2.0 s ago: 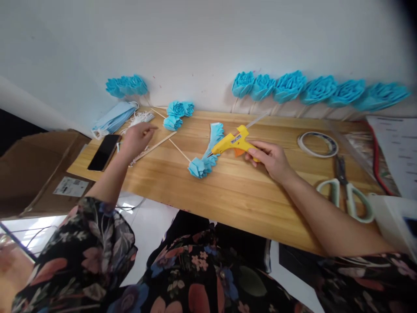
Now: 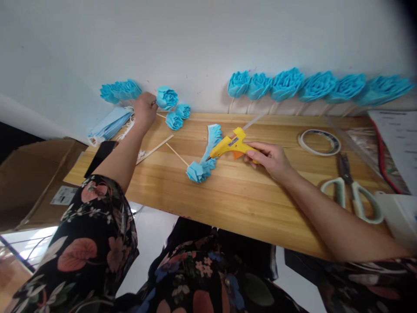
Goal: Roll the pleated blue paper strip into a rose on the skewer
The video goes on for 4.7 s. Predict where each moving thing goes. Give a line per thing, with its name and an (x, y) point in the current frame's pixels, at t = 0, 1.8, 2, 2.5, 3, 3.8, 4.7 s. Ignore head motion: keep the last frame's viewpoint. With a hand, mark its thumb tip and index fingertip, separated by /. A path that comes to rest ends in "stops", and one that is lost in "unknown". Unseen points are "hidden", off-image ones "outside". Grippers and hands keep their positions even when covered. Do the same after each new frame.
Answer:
blue paper rose on a skewer: (167, 98) (178, 99) stops
left hand: (156, 105)/(157, 108) (168, 106)/(171, 107) (165, 105)/(169, 104) (183, 103)/(171, 101) (181, 106)/(172, 106) (159, 107)/(162, 107) (161, 93)/(167, 100)

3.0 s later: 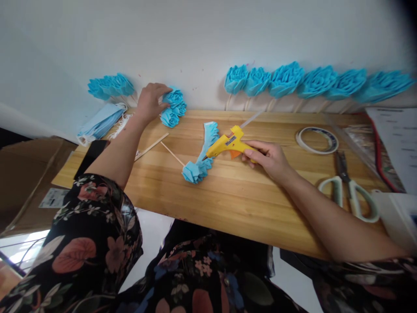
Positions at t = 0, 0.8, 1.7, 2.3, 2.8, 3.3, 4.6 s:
left hand: (176, 103)/(167, 103) (153, 104)/(156, 104) (155, 88)/(161, 96) (158, 84)/(166, 95) (153, 97)/(156, 98) (164, 101)/(166, 103) (166, 100)/(165, 103)

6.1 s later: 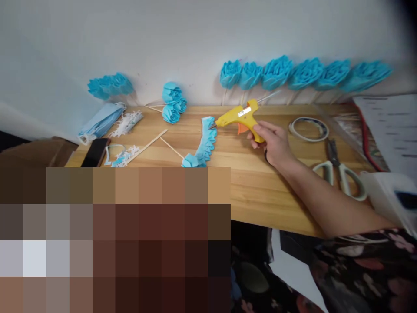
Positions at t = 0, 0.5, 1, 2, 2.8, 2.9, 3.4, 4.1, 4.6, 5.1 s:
yellow hot glue gun: (242, 116) (232, 130) (226, 136) stops
flat wooden stick: (147, 145) (147, 145) (147, 145) (154, 136) (149, 143) stops
right hand: (250, 126)/(249, 133) (237, 137)/(237, 138) (232, 143)/(231, 144) (232, 148)/(229, 144) (229, 148)/(231, 147) (229, 148)/(229, 146) (231, 148)/(229, 146) (233, 147)/(229, 143) (231, 150)/(227, 146) (234, 147)/(230, 143)

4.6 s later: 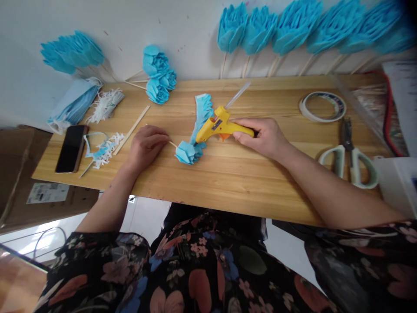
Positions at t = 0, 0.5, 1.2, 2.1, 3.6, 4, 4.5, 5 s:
yellow hot glue gun: (220, 124) (222, 122) (220, 125) (219, 125) (228, 111) (225, 116) (232, 103) (231, 106)
partly rolled pleated blue strip on a skewer: (192, 148) (192, 147) (191, 149) (191, 149) (191, 138) stops
right hand: (230, 136)/(225, 131) (234, 132)/(228, 128) (232, 136)/(227, 132) (232, 137)/(227, 131) (237, 123)/(231, 117) (233, 129)/(227, 120) (239, 115)/(235, 112) (237, 119)/(234, 115)

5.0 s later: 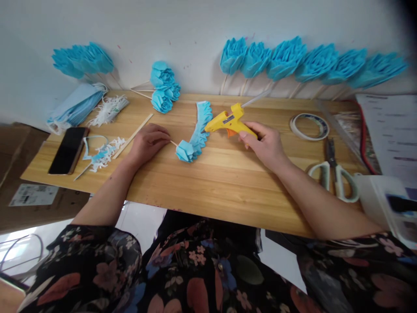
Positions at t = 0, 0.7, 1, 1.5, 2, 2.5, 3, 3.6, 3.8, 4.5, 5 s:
yellow hot glue gun: (230, 120) (231, 119) (229, 122) (232, 115) (228, 119) (232, 100) (232, 112) (228, 117) (229, 116) (232, 111) (229, 114)
right hand: (235, 132)/(232, 128) (237, 130)/(234, 127) (234, 132)/(231, 130) (237, 127)/(233, 123) (235, 133)/(230, 127) (240, 113)/(234, 114) (238, 121)/(237, 123) (235, 129)/(231, 125) (235, 128)/(231, 125) (237, 121)/(236, 124) (236, 126)/(232, 124)

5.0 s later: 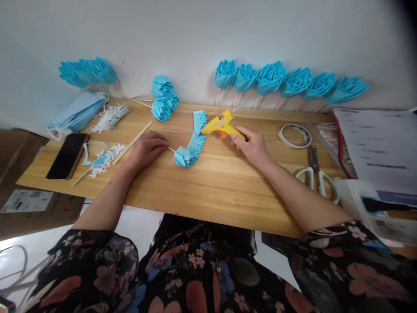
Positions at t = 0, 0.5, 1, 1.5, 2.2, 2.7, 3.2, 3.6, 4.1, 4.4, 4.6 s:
yellow hot glue gun: (223, 123) (227, 118) (224, 121) (227, 118) (226, 121) (229, 115) (230, 113) (227, 114) (226, 116) (223, 118) (228, 114)
right hand: (229, 135)/(226, 133) (230, 128)/(232, 132) (229, 133)/(227, 129) (230, 127)/(231, 132) (232, 132)/(229, 129) (231, 127)/(230, 125) (234, 126)/(231, 123) (233, 121)/(235, 128) (229, 126)/(227, 127) (229, 129)/(225, 124) (232, 126)/(228, 123)

